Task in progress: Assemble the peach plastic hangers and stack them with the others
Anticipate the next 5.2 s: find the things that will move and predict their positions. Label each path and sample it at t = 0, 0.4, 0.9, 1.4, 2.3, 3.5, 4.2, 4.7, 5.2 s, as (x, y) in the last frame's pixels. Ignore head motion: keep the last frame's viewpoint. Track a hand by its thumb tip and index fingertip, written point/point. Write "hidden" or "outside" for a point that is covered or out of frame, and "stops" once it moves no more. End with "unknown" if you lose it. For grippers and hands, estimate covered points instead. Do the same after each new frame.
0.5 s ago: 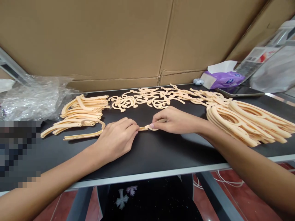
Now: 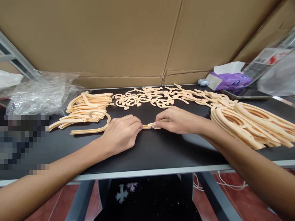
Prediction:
peach folding hanger: (104, 128) (103, 128) (104, 128) (103, 127) (103, 128) (134, 127) (137, 118) (130, 121) (136, 102)
small peach hanger clip: (153, 126) (155, 126) (154, 124) (152, 121) (157, 120) (166, 125) hidden hidden hidden
left hand: (140, 127)/(139, 129) (140, 127)/(141, 129) (139, 127)/(141, 128) (139, 125)/(140, 125) (138, 125)/(141, 124) (143, 130)/(146, 121) (143, 121)/(140, 119) (127, 110)/(127, 111) (125, 109)/(121, 114)
right hand: (154, 124)/(159, 130) (153, 125)/(159, 130) (154, 122)/(157, 125) (155, 120)/(158, 124) (183, 102)/(179, 104) (158, 103)/(159, 104) (143, 132)/(143, 136) (140, 126)/(142, 127) (153, 109)/(152, 112)

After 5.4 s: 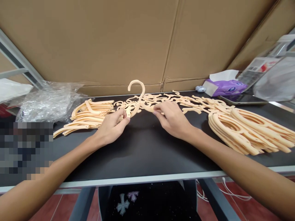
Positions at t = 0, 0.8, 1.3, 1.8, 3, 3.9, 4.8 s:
peach folding hanger: (140, 104) (149, 106) (157, 106) (166, 103) stops
small peach hanger clip: hidden (140, 123) (132, 114) (134, 115) (136, 127) stops
left hand: (128, 118)/(125, 123) (140, 129)/(136, 133) (133, 120)/(130, 124) (132, 119)/(130, 123) (135, 129)/(134, 131) (135, 129)/(139, 125) (137, 130)/(140, 131)
right hand: (155, 111)/(153, 113) (141, 120)/(142, 123) (145, 114)/(147, 118) (150, 111)/(154, 109) (149, 113)/(153, 112) (150, 112)/(154, 110) (147, 115)/(152, 113)

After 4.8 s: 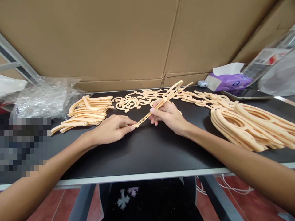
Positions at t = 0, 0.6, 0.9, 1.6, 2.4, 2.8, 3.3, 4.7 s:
peach folding hanger: (165, 99) (165, 99) (166, 98) (166, 97) (168, 95) (170, 95) (167, 94) (163, 85)
small peach hanger clip: (136, 126) (135, 126) (135, 127) (137, 125) (137, 121) (137, 120) (135, 118) hidden
left hand: (136, 127)/(139, 127) (135, 128)/(137, 132) (136, 128)/(138, 132) (134, 127)/(136, 128) (130, 126)/(132, 124) (134, 123)/(132, 131) (136, 120)/(131, 129) (132, 121)/(136, 116)
right hand: (147, 111)/(152, 109) (147, 110)/(153, 108) (147, 110)/(153, 108) (149, 109)/(155, 107) (152, 107)/(158, 104) (151, 106)/(159, 102) (148, 104)/(154, 103) (181, 84)/(182, 88)

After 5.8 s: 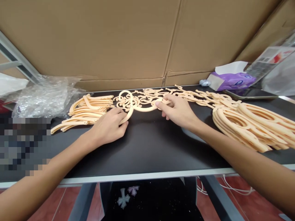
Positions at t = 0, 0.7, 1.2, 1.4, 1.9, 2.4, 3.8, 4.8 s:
peach folding hanger: (135, 107) (143, 129) (142, 139) (145, 135) (160, 127) (154, 125) (143, 124) (150, 125)
left hand: (127, 121)/(123, 127) (125, 120)/(131, 119) (138, 124)/(137, 123) (146, 144)/(145, 122) (133, 123)/(132, 117) (138, 129)/(135, 128) (129, 133)/(133, 128) (132, 136)/(142, 130)
right hand: (156, 103)/(161, 108) (160, 115)/(166, 120) (148, 125)/(151, 126) (150, 118)/(144, 118) (156, 107)/(161, 116) (163, 125)/(154, 117) (158, 132)/(152, 124) (154, 141)/(152, 125)

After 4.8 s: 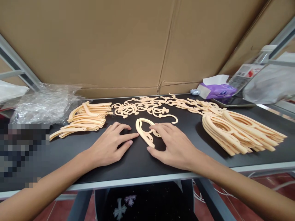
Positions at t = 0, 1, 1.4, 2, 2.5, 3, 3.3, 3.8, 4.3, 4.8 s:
peach folding hanger: (147, 131) (221, 130) (227, 130) (221, 128) stops
peach hanger arm: (65, 130) (65, 130) (65, 130) (65, 130) (72, 130) (78, 130) (79, 138) (136, 139) (132, 126) (133, 127)
left hand: (130, 141)/(139, 136) (131, 141)/(138, 136) (130, 141)/(138, 136) (130, 141)/(138, 136) (85, 128)/(90, 124) (83, 137)/(83, 129) (92, 153)/(97, 141) (132, 156)/(127, 160) (117, 125)/(128, 126) (124, 131)/(133, 130)
right hand: (151, 146)/(149, 131) (224, 138)/(229, 125) (239, 142)/(245, 129) (178, 137)/(179, 129) (147, 132)/(147, 130) (149, 130)/(150, 128) (151, 126)/(153, 125) (167, 108)/(166, 111) (168, 111)/(167, 113) (169, 111)/(168, 114)

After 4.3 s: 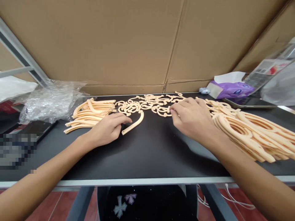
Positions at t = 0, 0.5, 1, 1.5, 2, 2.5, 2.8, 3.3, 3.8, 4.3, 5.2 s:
peach hanger arm: (135, 125) (136, 125) (134, 133) (135, 135) (133, 134) (131, 134) (128, 141) (125, 136) (127, 131) stops
peach hanger hook: hidden hidden hidden (176, 115) (177, 116) (178, 121) (179, 121) (167, 120) (158, 125) (154, 121) (153, 121)
left hand: (119, 123)/(131, 124) (126, 129)/(136, 129) (131, 135)/(136, 133) (134, 136)/(134, 137) (128, 129)/(135, 129) (126, 131)/(131, 129) (126, 132)/(130, 136) (135, 134)/(131, 126) (132, 132)/(134, 135) (138, 135)/(137, 138) (140, 137)/(141, 139)
right hand: (174, 110)/(173, 112) (175, 109)/(173, 113) (176, 110)/(175, 114) (179, 113)/(179, 118) (180, 117)/(180, 120) (186, 121)/(184, 124) (186, 119)/(184, 124) (167, 116)/(158, 118) (161, 127)/(150, 123) (154, 123)/(155, 128) (143, 133)/(152, 136)

